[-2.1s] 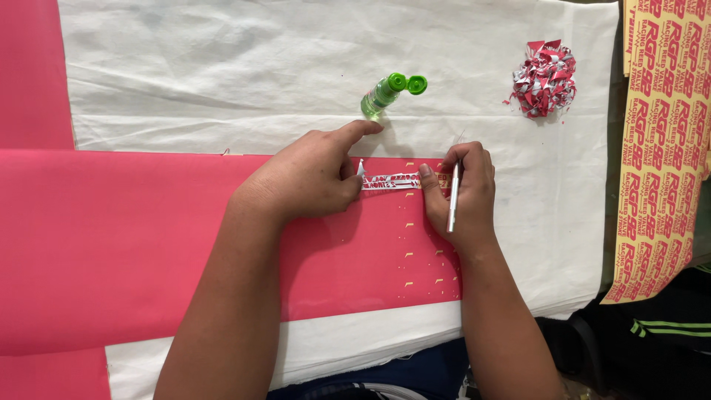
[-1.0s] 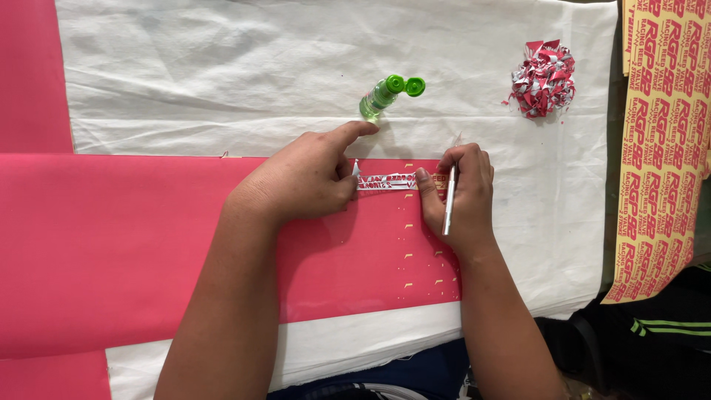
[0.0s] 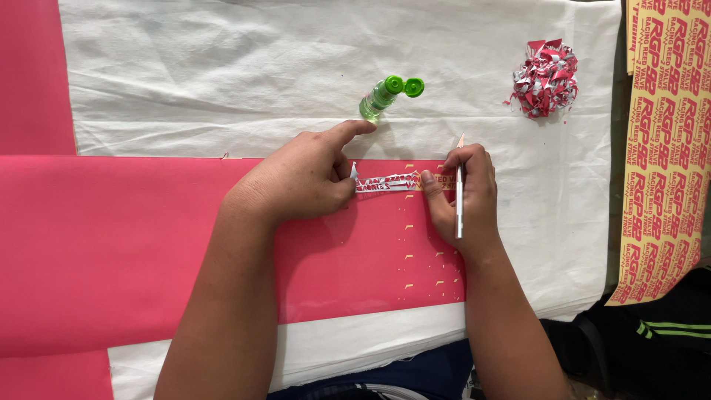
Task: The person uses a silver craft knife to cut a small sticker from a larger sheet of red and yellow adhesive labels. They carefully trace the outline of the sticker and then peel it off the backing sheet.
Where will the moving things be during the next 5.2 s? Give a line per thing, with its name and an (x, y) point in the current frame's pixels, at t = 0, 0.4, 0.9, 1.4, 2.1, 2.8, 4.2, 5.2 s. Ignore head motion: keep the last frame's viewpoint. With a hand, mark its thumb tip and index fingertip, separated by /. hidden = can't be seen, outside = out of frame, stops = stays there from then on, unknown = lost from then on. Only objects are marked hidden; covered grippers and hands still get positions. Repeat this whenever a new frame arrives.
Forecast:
silver craft knife: (459, 189) (458, 186) (455, 185) (457, 185) (451, 187) (449, 187) (442, 193) (439, 191)
right hand: (428, 172)/(450, 171) (430, 165)/(447, 169) (425, 165)/(445, 167) (429, 163)/(447, 166) (419, 170)/(442, 170) (414, 172)/(439, 169) (417, 172)/(433, 173) (415, 168)/(431, 171)

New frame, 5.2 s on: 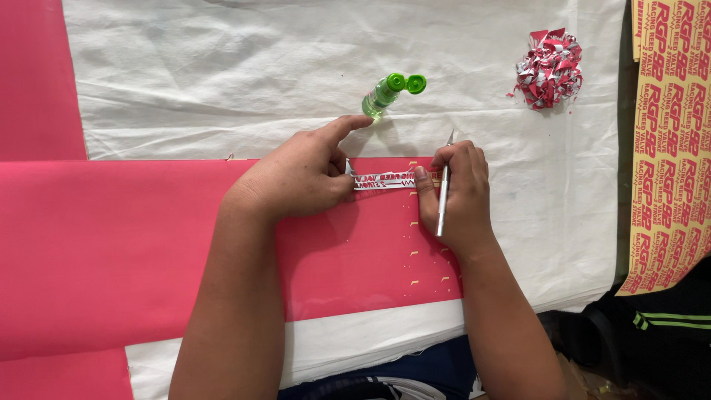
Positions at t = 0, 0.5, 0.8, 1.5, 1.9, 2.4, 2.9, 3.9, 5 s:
left hand: (342, 182)/(369, 123) (339, 179)/(370, 123) (336, 180)/(365, 127) (333, 180)/(359, 129) (330, 180)/(359, 128) (330, 177)/(356, 125) stops
right hand: (420, 165)/(435, 168) (419, 167)/(435, 169) (420, 167)/(435, 169) (422, 168)/(436, 170) (415, 171)/(434, 171) (436, 169)/(443, 176) (423, 161)/(437, 170) (417, 169)/(426, 176) (415, 173)/(428, 176)

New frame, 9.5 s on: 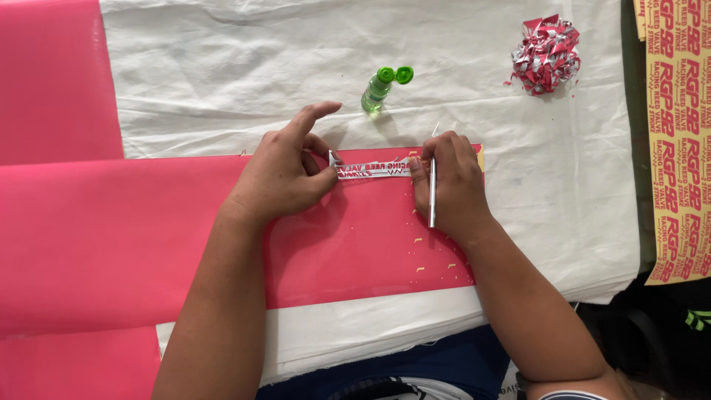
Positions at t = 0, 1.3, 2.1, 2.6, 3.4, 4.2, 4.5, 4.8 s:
silver craft knife: (432, 179) (436, 175) (438, 174) (438, 174) (443, 174) (444, 176) (459, 172) (468, 164)
red and white vinyl strip with cut-out letters: (371, 170) (366, 171) (365, 171) (364, 168) (362, 169) (359, 165) (363, 163) (367, 155)
left hand: (328, 173)/(339, 112) (318, 176)/(336, 112) (318, 175)/(335, 112) (315, 171)/(336, 112) (311, 172)/(330, 114) (310, 162)/(326, 109) (319, 153)/(329, 114) (326, 140)/(335, 123)
right hand: (415, 156)/(425, 161) (409, 157)/(428, 157) (410, 156)/(431, 156) (405, 158)/(431, 157) (411, 159)/(436, 156) (406, 167)/(436, 159) (429, 155)/(446, 155) (444, 143)/(454, 145)

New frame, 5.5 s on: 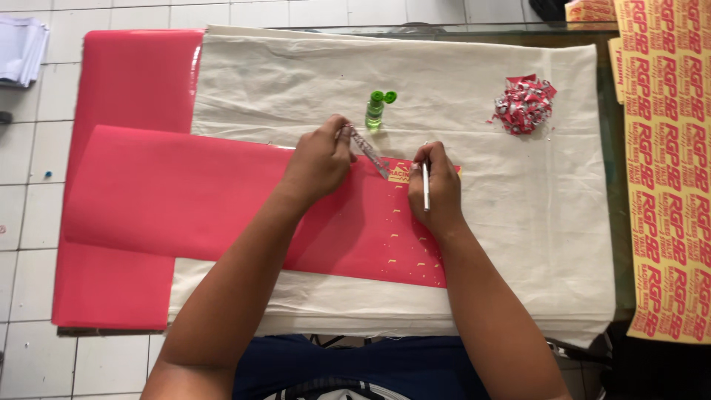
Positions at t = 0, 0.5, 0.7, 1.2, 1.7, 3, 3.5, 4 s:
red and white vinyl strip with cut-out letters: (367, 150) (371, 143) (374, 143) (380, 138) (388, 132) (428, 129) (432, 133) (427, 130)
left hand: (348, 131)/(355, 135) (358, 120)/(364, 124) (361, 118)/(366, 123) (373, 117)/(376, 119) (380, 119)/(381, 120) (420, 129)/(431, 129) (428, 131)/(443, 134) (421, 122)/(440, 128)
right hand: (416, 166)/(418, 162) (399, 175)/(413, 166) (400, 173)/(412, 165) (398, 173)/(410, 163) (397, 173)/(411, 164) (404, 175)/(430, 159) (403, 175)/(438, 155) (401, 179)/(439, 155)

